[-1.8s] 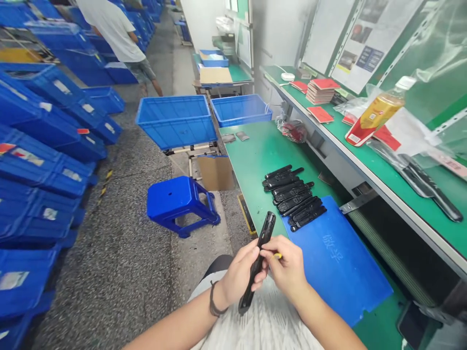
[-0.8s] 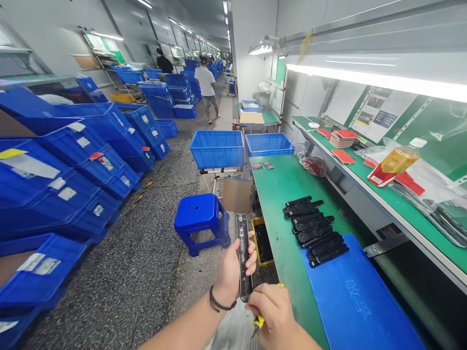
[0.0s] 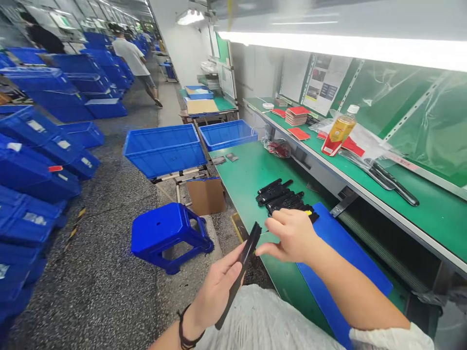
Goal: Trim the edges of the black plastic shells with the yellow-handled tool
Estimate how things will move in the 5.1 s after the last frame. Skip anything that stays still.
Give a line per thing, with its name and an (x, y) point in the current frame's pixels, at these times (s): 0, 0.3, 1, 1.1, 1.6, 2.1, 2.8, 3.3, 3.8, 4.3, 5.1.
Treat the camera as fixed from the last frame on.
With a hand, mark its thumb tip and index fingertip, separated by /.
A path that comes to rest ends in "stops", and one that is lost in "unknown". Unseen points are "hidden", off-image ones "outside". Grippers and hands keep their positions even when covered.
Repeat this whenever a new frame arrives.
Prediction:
yellow-handled trimming knife: (306, 214) (308, 210) (295, 245) (292, 249) (290, 253) (285, 261) (254, 271) (263, 280) (290, 257) (298, 250) hidden
black plastic shell: (239, 274) (244, 277) (244, 267) (244, 264) (244, 261) (237, 254) (229, 246) (232, 272) (238, 275) (248, 266) (246, 287)
left hand: (241, 261)/(250, 242) (246, 265)/(254, 246) (247, 250)/(253, 238) (246, 248)/(253, 237) (246, 242)/(254, 234) unknown
right hand: (254, 248)/(272, 234) (256, 252)/(276, 235) (239, 285)/(260, 264) (236, 291)/(258, 267) (239, 290)/(258, 273) (228, 308)/(252, 286) (242, 277)/(243, 261) (253, 292)/(254, 289) (236, 322)/(258, 289) (243, 281)/(264, 274) (258, 264)/(268, 250)

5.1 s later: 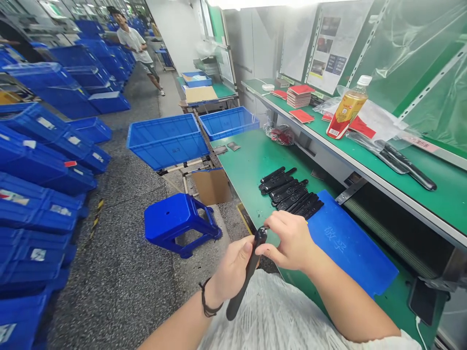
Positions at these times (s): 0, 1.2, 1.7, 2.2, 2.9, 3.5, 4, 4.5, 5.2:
yellow-handled trimming knife: hidden (300, 248) (291, 255) (289, 255) (252, 260) (260, 269) (295, 253) (303, 252) (302, 240)
black plastic shell: (247, 273) (250, 259) (238, 242) (230, 231) (229, 234) (223, 252) (223, 250) (243, 261) (242, 253)
left hand: (251, 241)/(256, 260) (247, 218)/(255, 239) unknown
right hand: (256, 251)/(269, 237) (246, 285)/(265, 268) (232, 313)/(258, 281) (240, 269)/(257, 273) (239, 265)/(243, 263) (267, 266)/(258, 272) (234, 297)/(260, 281) (246, 278)/(268, 278) (246, 267)/(267, 256)

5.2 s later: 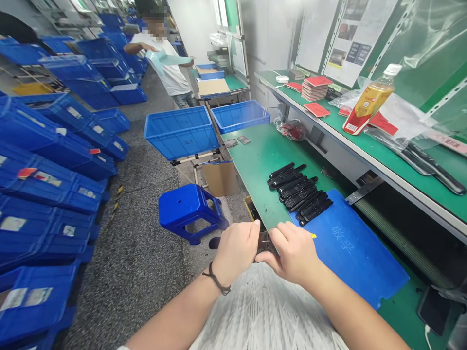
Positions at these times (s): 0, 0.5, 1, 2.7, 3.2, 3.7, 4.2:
yellow-handled trimming knife: (312, 236) (315, 234) (273, 254) hidden (368, 263) (290, 251) (293, 262)
black plastic shell: (252, 244) (258, 243) (265, 246) (317, 207) stops
black plastic shell: hidden hidden hidden hidden (330, 254) (273, 256) (237, 251)
left hand: (257, 221)/(250, 246) (264, 221)/(257, 241) (263, 218)/(266, 232) (272, 240)/(273, 243) (310, 251)/(314, 235) (277, 231)/(283, 247) (232, 229)/(252, 224)
right hand: (256, 258)/(276, 249) (265, 248)/(282, 254) (262, 261)/(265, 257) (420, 236)/(429, 237) (346, 255)/(340, 252) (278, 246)/(277, 246) (269, 239)/(264, 231)

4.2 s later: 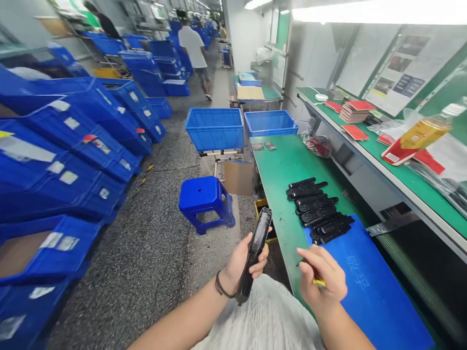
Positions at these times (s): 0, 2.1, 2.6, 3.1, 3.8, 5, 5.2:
yellow-handled trimming knife: (318, 282) (336, 226) (333, 230) (319, 242) (312, 251) (308, 258) (271, 261)
black plastic shell: (255, 255) hidden hidden (263, 257) (263, 247) (245, 227) (247, 231)
right hand: (294, 251)/(291, 242) (278, 241)/(291, 231) (271, 244)/(291, 237) (260, 260)/(277, 248) (256, 272)/(274, 260) (272, 250)/(272, 256) (255, 263)/(256, 248)

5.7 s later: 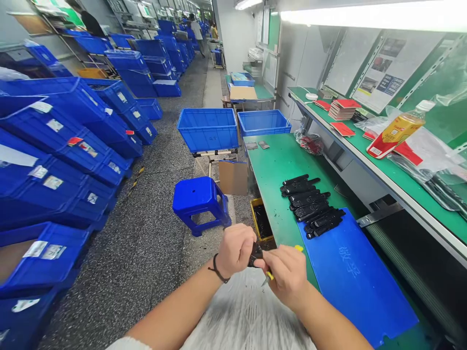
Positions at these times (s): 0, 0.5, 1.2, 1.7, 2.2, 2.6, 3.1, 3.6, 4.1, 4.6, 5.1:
yellow-handled trimming knife: (283, 262) (306, 239) (313, 241) (318, 233) (324, 224) (318, 229) (325, 227) (323, 235) (313, 246) (300, 251) (297, 253)
black plastic shell: (252, 252) (252, 258) (260, 253) (255, 261) (259, 265) (258, 265) (261, 265) (263, 268) (263, 255) (254, 241) (247, 232)
left hand: (256, 243)/(255, 252) (258, 252)/(251, 258) (264, 238)/(258, 256) (260, 225)/(263, 244) (263, 229)/(264, 249) (264, 227)/(265, 247) (264, 231)/(265, 251) (270, 227)/(269, 248) (264, 211)/(267, 232) unknown
right hand: (261, 266)/(259, 261) (258, 273)/(268, 263) (255, 269)/(275, 261) (283, 234)/(282, 232) (265, 242)/(286, 237) (269, 246)/(281, 241) (272, 243)/(288, 242) (275, 244)/(286, 244) (258, 275)/(275, 259) (243, 291)/(266, 270) (243, 278)/(263, 274)

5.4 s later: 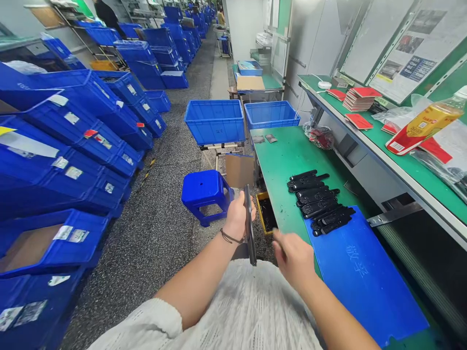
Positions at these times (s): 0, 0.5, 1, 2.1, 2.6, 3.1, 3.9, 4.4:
yellow-handled trimming knife: (297, 253) (285, 252) (279, 251) (413, 260) (419, 259) (426, 257) (323, 265) (280, 229)
black plastic shell: (250, 225) (254, 228) (259, 229) (340, 230) stops
black plastic shell: hidden hidden hidden hidden hidden (428, 242) (306, 243) (238, 221)
left hand: (244, 186)/(250, 201) (250, 190)/(257, 204) (258, 199)/(262, 211) unknown
right hand: (276, 247)/(276, 246) (268, 251)/(271, 261) (267, 257)/(267, 250) (403, 253)/(412, 256) unknown

